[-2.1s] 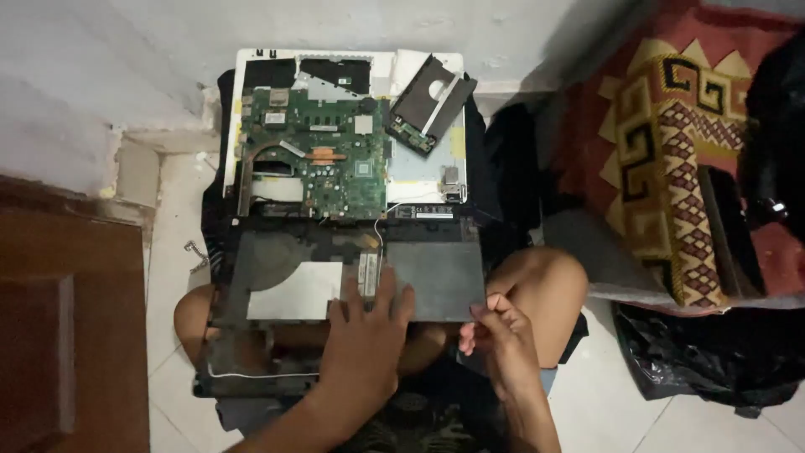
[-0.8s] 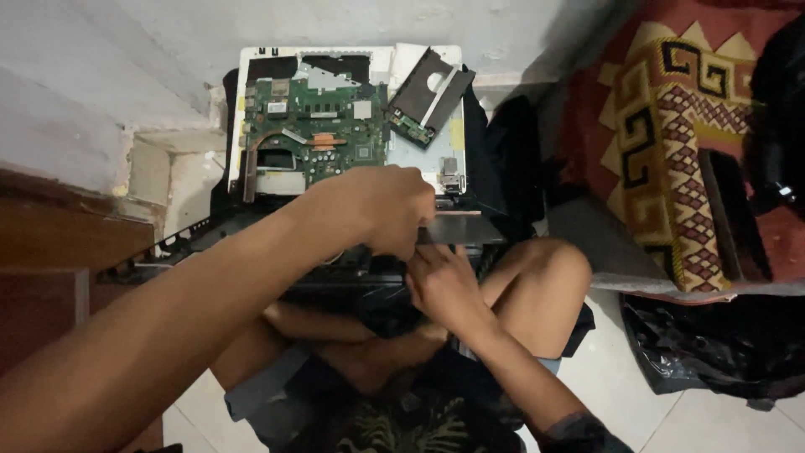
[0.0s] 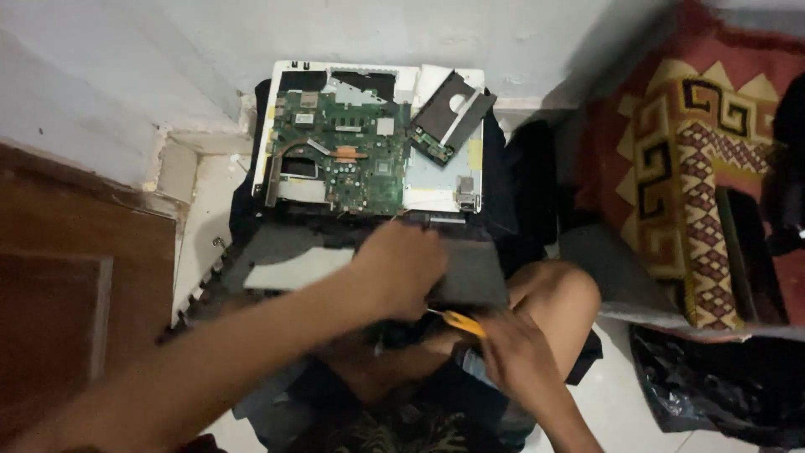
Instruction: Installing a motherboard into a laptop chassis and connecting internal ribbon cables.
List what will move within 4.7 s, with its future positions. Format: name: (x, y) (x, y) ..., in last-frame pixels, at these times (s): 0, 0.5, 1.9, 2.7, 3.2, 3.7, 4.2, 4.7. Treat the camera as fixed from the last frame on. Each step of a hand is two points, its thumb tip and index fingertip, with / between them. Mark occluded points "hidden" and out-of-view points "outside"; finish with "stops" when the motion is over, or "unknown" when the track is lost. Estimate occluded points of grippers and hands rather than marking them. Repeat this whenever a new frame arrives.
black laptop bottom chassis: (340, 274) (358, 294) (356, 287) stops
dark drive caddy with small circuit board: (450, 116) (450, 116) (450, 116) (450, 117) (464, 83) (370, 63) (372, 76) (372, 76)
orange pry tool: (463, 323) (607, 296) (472, 163) (512, 90) (534, 53) (415, 54) (463, 104) (462, 144)
black screwdriver: hidden (570, 281) (436, 170) (495, 74) (533, 21) (399, 29) (425, 94) (429, 127)
left hand: (421, 301)/(423, 269) (426, 326)/(442, 269) (508, 398)/(518, 380) (437, 203)/(435, 210) (430, 193)/(431, 193) (427, 205)/(427, 196) (449, 181)/(452, 169) (332, 141)/(308, 122)
right hand: (483, 340)/(472, 319) (596, 315)/(586, 301) (484, 168)/(468, 156) (484, 102)/(489, 115) (514, 64)/(510, 81) (404, 66)/(398, 83) (467, 119)/(469, 130) (472, 158)/(464, 147)

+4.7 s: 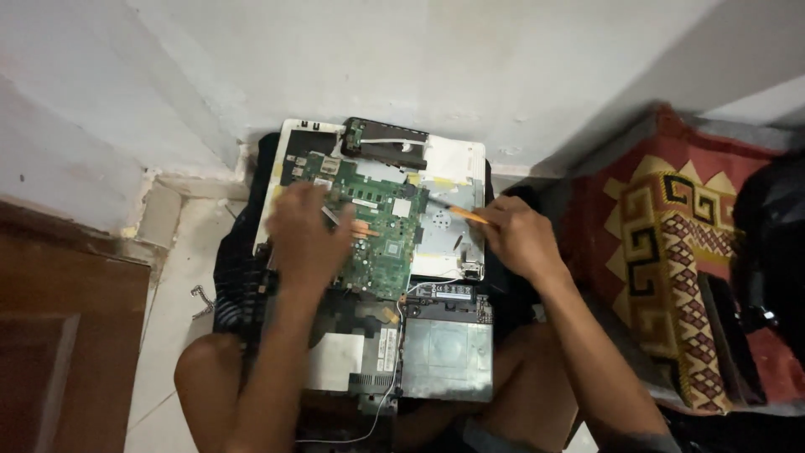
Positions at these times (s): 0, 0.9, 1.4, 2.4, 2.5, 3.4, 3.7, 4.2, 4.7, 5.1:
green laptop motherboard: (362, 219) (351, 217) (339, 220) (347, 225) (348, 225) (360, 263) (296, 388) (321, 386) stops
orange pry tool: (470, 215) (439, 182) (455, 194) stops
black screwdriver: (453, 209) (437, 217) (447, 231) stops
left hand: (349, 209)/(327, 190) (285, 214)/(277, 192) (269, 231)/(258, 211) (327, 292)/(330, 289) (327, 293)/(326, 289) (248, 328)/(263, 299) (149, 408)/(203, 376) (232, 412)/(229, 397) (235, 423)/(233, 417) (307, 433)/(283, 420)
right hand: (481, 230)/(473, 218) (451, 188)/(451, 172) (397, 238)/(401, 229) (407, 220)/(407, 223) (408, 219)/(408, 227) (425, 286)/(442, 283) (378, 418)/(375, 419) (398, 415)/(402, 390) (400, 409)/(407, 376) (418, 346)/(421, 322)

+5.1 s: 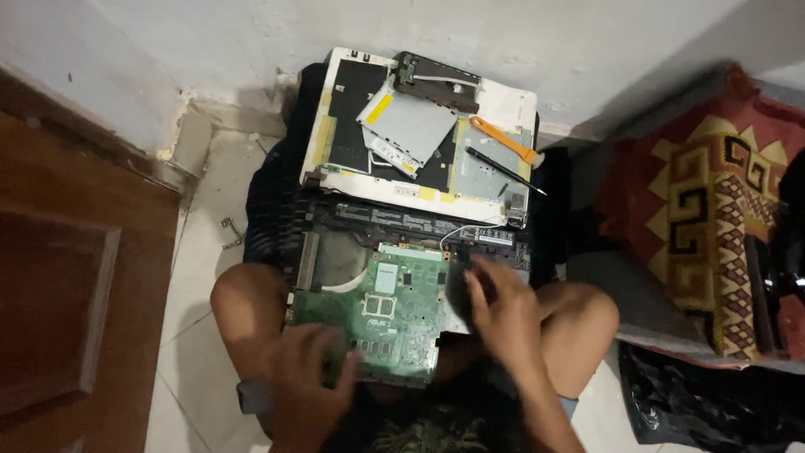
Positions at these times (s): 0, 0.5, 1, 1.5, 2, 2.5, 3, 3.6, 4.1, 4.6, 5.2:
left hand: (356, 349)/(333, 336) (402, 380)/(388, 302) (404, 383)/(384, 310) (401, 377)/(385, 311) (314, 282)/(298, 250) (290, 310)/(285, 278) (287, 308)/(288, 287) (286, 314)/(288, 290) (281, 311)/(288, 297) (294, 319)/(292, 301) (287, 323)/(293, 300)
right hand: (469, 278)/(473, 257) (464, 249)/(452, 233) (477, 266)/(456, 244) (453, 285)/(465, 264) (442, 332)/(460, 298) (414, 387)/(433, 323) (435, 368)/(455, 324) (444, 348)/(441, 352) (444, 347)/(440, 358) (443, 355)/(446, 358) (452, 343)/(452, 347)

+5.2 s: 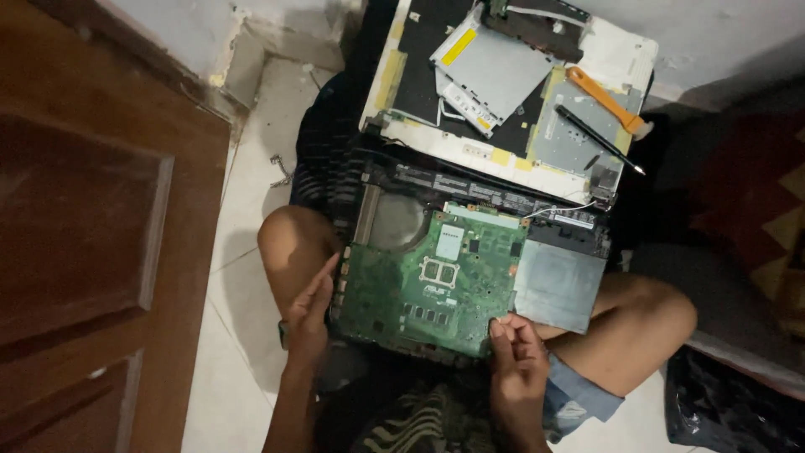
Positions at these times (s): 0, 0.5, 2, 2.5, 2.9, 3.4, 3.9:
left hand: (328, 280)/(335, 255) (300, 281)/(339, 249) (320, 309)/(333, 284) (313, 308)/(334, 284) (341, 277)/(339, 248) (349, 251)/(339, 220) (368, 221)/(352, 200)

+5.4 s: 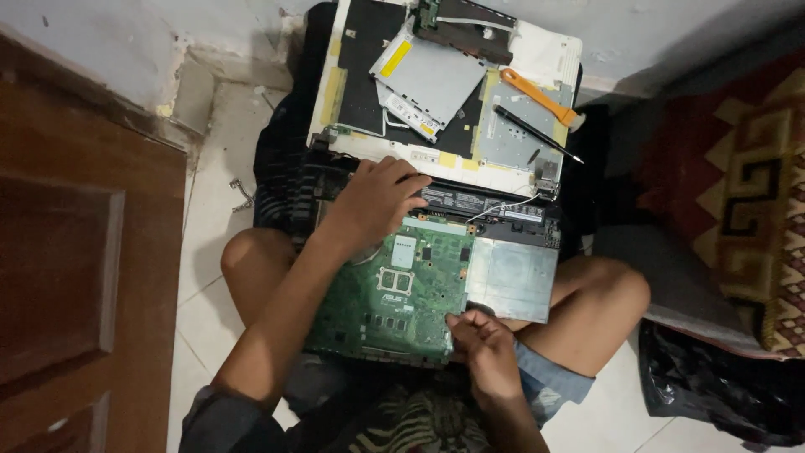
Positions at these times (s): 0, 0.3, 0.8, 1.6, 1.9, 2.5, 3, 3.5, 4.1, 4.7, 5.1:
left hand: (418, 203)/(426, 182) (420, 204)/(426, 181) (441, 206)/(437, 184) (448, 206)/(441, 189) (439, 212)/(440, 190) (432, 183)/(440, 189) (345, 177)/(350, 160) (295, 300)/(309, 293) (290, 299)/(306, 288) (299, 307)/(296, 294) (295, 309)/(298, 293)
right hand: (449, 316)/(465, 337) (447, 318)/(467, 336) (451, 304)/(470, 338) (444, 306)/(466, 336) (450, 308)/(461, 327) (451, 309)/(459, 320) (446, 300)/(462, 317) (456, 302)/(462, 319) (462, 300)/(460, 290) (458, 297)/(457, 285) (458, 294)/(459, 298)

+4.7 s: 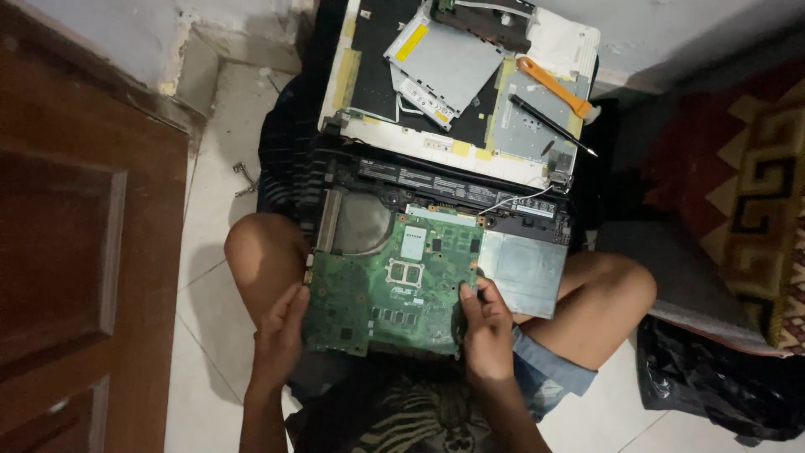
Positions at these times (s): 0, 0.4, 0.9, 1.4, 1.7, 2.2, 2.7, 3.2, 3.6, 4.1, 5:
left hand: (304, 293)/(300, 281) (299, 295)/(302, 280) (306, 318)/(300, 292) (303, 315)/(305, 289) (301, 303)/(311, 288) (311, 283)/(327, 282) (308, 276)/(305, 270) (306, 273)/(305, 266) (307, 265)/(309, 255) (314, 268)/(303, 257) (317, 274)/(318, 253)
right hand: (465, 288)/(463, 276) (465, 285)/(465, 289) (465, 283)/(465, 287) (488, 294)/(484, 293) (517, 265)/(518, 262) (417, 234)/(449, 172) (419, 232)/(442, 169) (417, 229)/(442, 170) (416, 228)/(438, 167) (410, 182)/(414, 150) (398, 194)/(403, 169)

